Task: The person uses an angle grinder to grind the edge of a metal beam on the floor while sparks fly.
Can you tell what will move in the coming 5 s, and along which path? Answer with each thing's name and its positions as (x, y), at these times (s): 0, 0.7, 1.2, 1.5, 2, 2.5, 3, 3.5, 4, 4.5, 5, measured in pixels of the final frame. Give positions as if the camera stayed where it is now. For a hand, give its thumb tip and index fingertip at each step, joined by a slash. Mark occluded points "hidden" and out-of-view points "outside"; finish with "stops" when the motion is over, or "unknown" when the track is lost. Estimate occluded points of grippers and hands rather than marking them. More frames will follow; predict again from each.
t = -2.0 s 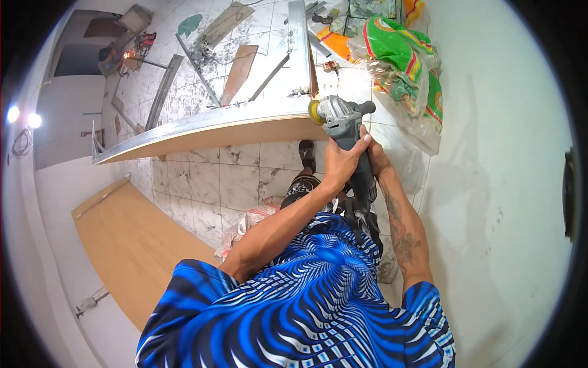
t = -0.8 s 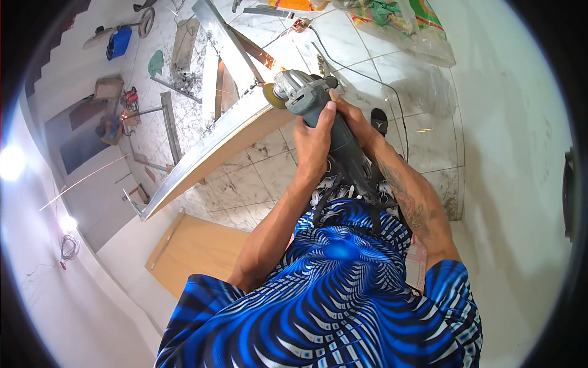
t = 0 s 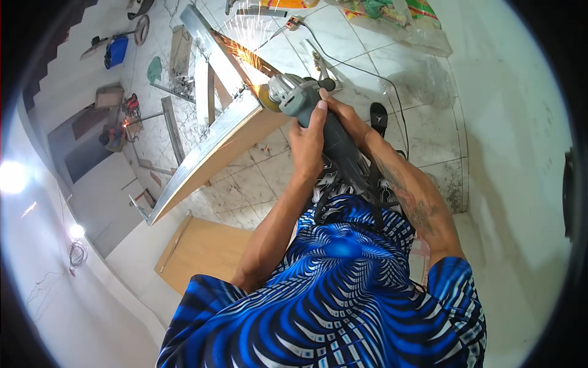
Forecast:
gray angle grinder: (327, 129) (329, 135) (324, 128) (325, 127) (328, 133) (327, 131) (334, 134) (332, 136) (327, 136) (327, 135) (316, 123)
left hand: (320, 105)/(315, 106) (321, 111)/(316, 110) (319, 105)/(313, 105) (318, 104)/(311, 103) (320, 108)/(314, 106) (317, 106)/(311, 105) (329, 112)/(323, 113) (330, 113)/(320, 114) (321, 113)/(313, 111) (319, 111)/(312, 109) (309, 102)/(304, 100)
right hand: (323, 91)/(307, 109) (324, 96)/(305, 113) (322, 93)/(304, 109) (322, 87)/(300, 105) (324, 92)/(304, 110) (321, 91)/(302, 110) (331, 98)/(312, 112) (330, 100)/(312, 115) (326, 97)/(302, 109) (325, 96)/(304, 111) (311, 86)/(295, 106)

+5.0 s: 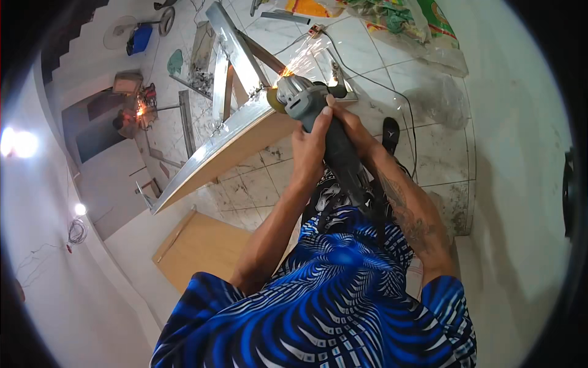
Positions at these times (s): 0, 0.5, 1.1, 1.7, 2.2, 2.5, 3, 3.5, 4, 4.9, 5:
gray angle grinder: (332, 134) (330, 135) (336, 147) (330, 138) (328, 134) (336, 147) (334, 143) (332, 138) (330, 138) (331, 137) (336, 146)
left hand: (327, 113)/(322, 111) (324, 115)/(323, 115) (331, 123)/(325, 123) (323, 116)/(321, 115) (322, 113)/(318, 112) (328, 123)/(323, 122) (325, 120)/(324, 118) (324, 117)/(321, 115) (322, 117)/(320, 114) (325, 116)/(321, 115) (327, 122)/(325, 119)
right hand: (330, 98)/(313, 115) (328, 101)/(310, 116) (335, 109)/(314, 123) (329, 103)/(311, 120) (327, 100)/(310, 118) (334, 108)/(314, 124) (331, 104)/(310, 122) (329, 103)/(310, 121) (327, 102)/(309, 122) (329, 100)/(308, 118) (333, 104)/(313, 120)

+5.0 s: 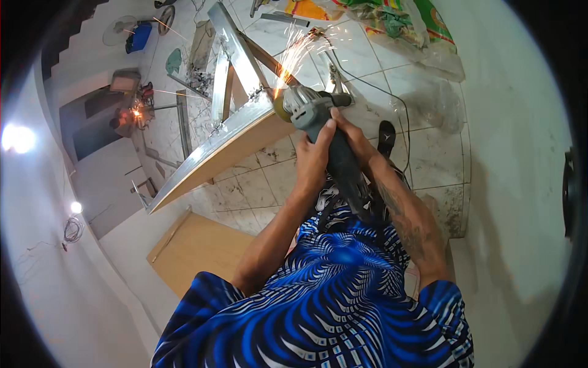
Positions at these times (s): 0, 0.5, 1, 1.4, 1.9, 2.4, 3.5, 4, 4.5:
gray angle grinder: (336, 145) (332, 144) (325, 134) (332, 129) (338, 131) (341, 138) (334, 138) (337, 146) (333, 141)
left hand: (328, 121)/(325, 118) (318, 123)/(324, 117) (302, 118)/(324, 104) (323, 114)/(334, 109) (335, 110)/(334, 108) (339, 116)/(333, 114) (329, 116)/(322, 113) (330, 120)/(325, 120) (329, 121)/(324, 118)
right hand: (335, 104)/(314, 119) (323, 109)/(310, 124) (298, 113)/(310, 118) (326, 98)/(316, 117) (343, 93)/(322, 104) (346, 100)/(323, 111) (334, 103)/(315, 117) (335, 106)/(317, 120) (333, 108)/(314, 122)

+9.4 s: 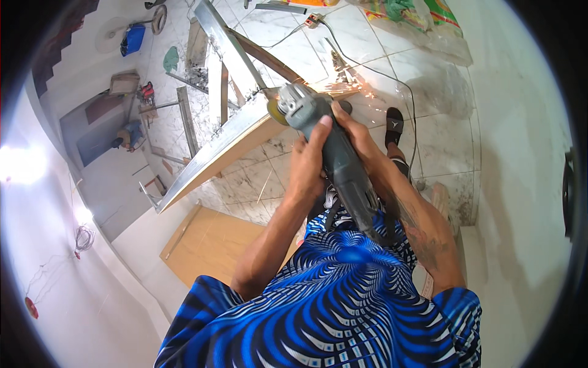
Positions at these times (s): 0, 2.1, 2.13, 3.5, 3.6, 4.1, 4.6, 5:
gray angle grinder: (337, 149) (332, 142) (329, 138) (335, 144) (333, 138) (332, 135) (331, 143) (329, 139)
left hand: (323, 118)/(329, 124) (318, 113)/(328, 122) (315, 110)/(325, 117) (321, 114)/(327, 120) (321, 109)/(329, 116) (320, 107)/(328, 112) (314, 113)/(324, 117) (308, 114)/(325, 113)
right hand: (335, 101)/(317, 120) (329, 96)/(313, 116) (327, 94)/(311, 115) (334, 97)/(316, 116) (332, 94)/(314, 112) (332, 91)/(315, 110) (329, 94)/(308, 113) (321, 93)/(304, 112)

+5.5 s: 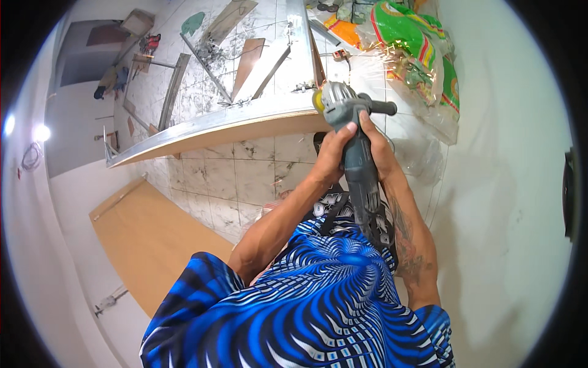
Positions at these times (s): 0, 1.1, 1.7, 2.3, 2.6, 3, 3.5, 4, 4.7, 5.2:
gray angle grinder: (356, 147) (359, 136) (368, 145) (365, 137) (362, 146) (358, 150) (356, 154) (352, 154) stops
left hand: (348, 123)/(359, 128) (353, 121)/(371, 123) (367, 126)/(377, 125) (369, 123)/(371, 125) (366, 131)/(365, 133) (362, 136)/(362, 137) (361, 133)/(358, 136) (353, 133)/(351, 133) (351, 129)/(348, 133) (351, 128)/(351, 135)
right hand: (365, 110)/(343, 122) (368, 108)/(349, 124) (384, 113)/(356, 114) (386, 114)/(360, 114) (382, 120)/(356, 122) (376, 125)/(350, 128) (374, 124)/(349, 129) (369, 125)/(344, 131) stops

